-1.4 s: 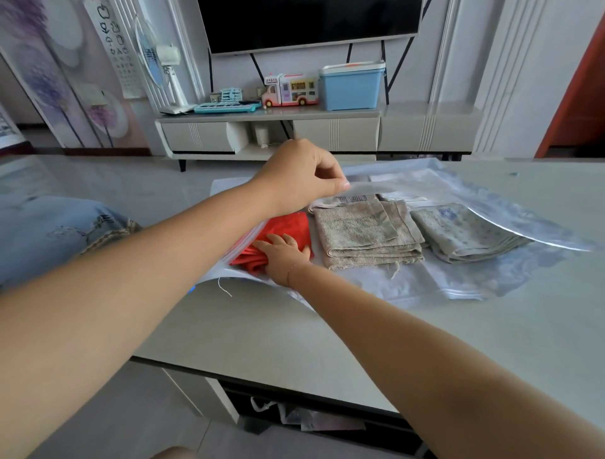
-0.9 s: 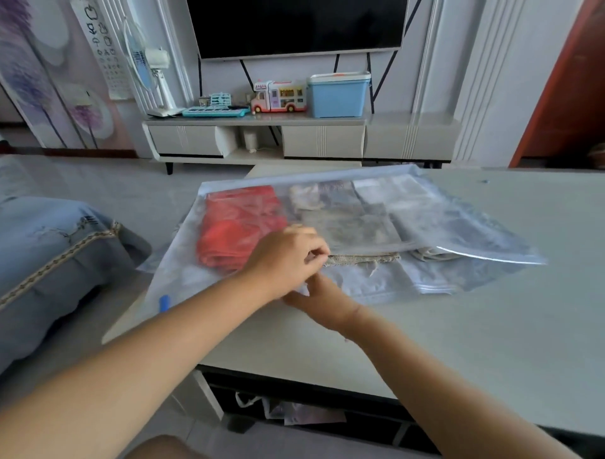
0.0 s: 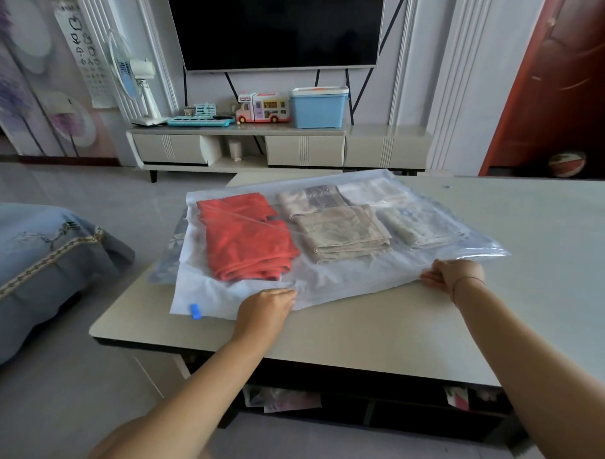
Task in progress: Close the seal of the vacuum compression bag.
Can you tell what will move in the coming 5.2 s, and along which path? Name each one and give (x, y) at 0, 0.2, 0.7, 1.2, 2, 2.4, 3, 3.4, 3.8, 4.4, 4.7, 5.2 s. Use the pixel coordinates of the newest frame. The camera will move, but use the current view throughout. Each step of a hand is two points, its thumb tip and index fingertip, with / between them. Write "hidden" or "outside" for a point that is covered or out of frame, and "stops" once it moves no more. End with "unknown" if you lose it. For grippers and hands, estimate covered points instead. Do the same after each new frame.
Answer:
clear vacuum compression bag: (326, 237) (341, 239) (339, 244) (330, 242) (333, 240) (336, 240) (335, 238) (334, 239) (332, 239) (328, 243) (323, 244) (321, 247)
blue slider clip: (196, 311) (196, 311) (196, 311) (185, 322) (240, 304) (247, 302) (288, 290) (301, 288) (330, 284) (355, 283) (376, 282) (398, 283)
left hand: (291, 299)/(291, 297) (307, 296)/(306, 295) (177, 316)/(164, 319) (199, 309)/(200, 317) (191, 311)/(192, 321) (250, 298)/(256, 304) (238, 299)/(235, 302) (289, 288)/(289, 295) (278, 289)/(275, 294) (335, 284)/(336, 289) (326, 289)/(324, 289) (373, 284)/(373, 289)
right hand: (437, 268)/(434, 270) (452, 271)/(450, 273) (265, 321)/(260, 331) (203, 310)/(198, 328) (248, 301)/(253, 308) (252, 299)/(253, 314) (290, 290)/(296, 295) (297, 289)/(303, 298) (327, 284)/(334, 292) (343, 284)/(353, 296) (363, 283)/(372, 293) (379, 285)/(387, 297)

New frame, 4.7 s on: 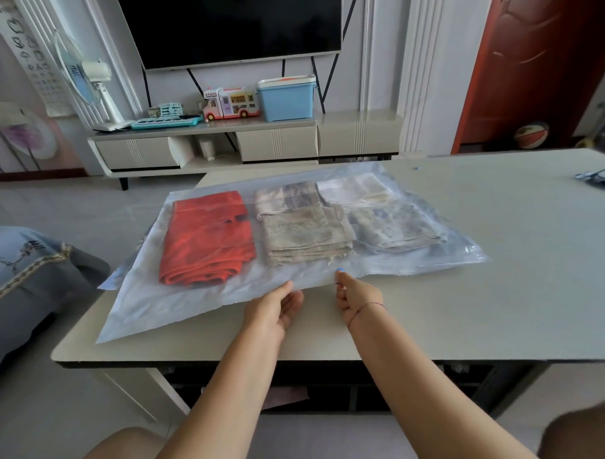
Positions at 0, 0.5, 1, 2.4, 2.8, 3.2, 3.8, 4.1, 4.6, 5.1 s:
clear vacuum compression bag: (291, 238) (290, 241) (284, 244) stops
blue slider clip: (338, 273) (355, 273) (397, 268) (443, 265) (466, 263) (484, 266) (479, 272) (476, 269) (477, 270) (472, 271)
left hand: (296, 284)/(294, 285) (342, 274)/(343, 279) (330, 279)/(328, 280) (433, 269)/(431, 272) (430, 271)/(434, 274) (423, 273)/(426, 276) (423, 272)/(426, 276) (422, 274)/(426, 276) (475, 262)/(465, 267) (473, 268)/(465, 267)
right hand: (333, 274)/(341, 282) (349, 273)/(357, 285) (390, 268)/(399, 277) (440, 265)/(450, 273) (462, 264)/(467, 266) (481, 264)/(486, 267) (479, 271)/(478, 269) (476, 267)/(475, 268) (477, 265)/(478, 273) (471, 267)/(473, 274)

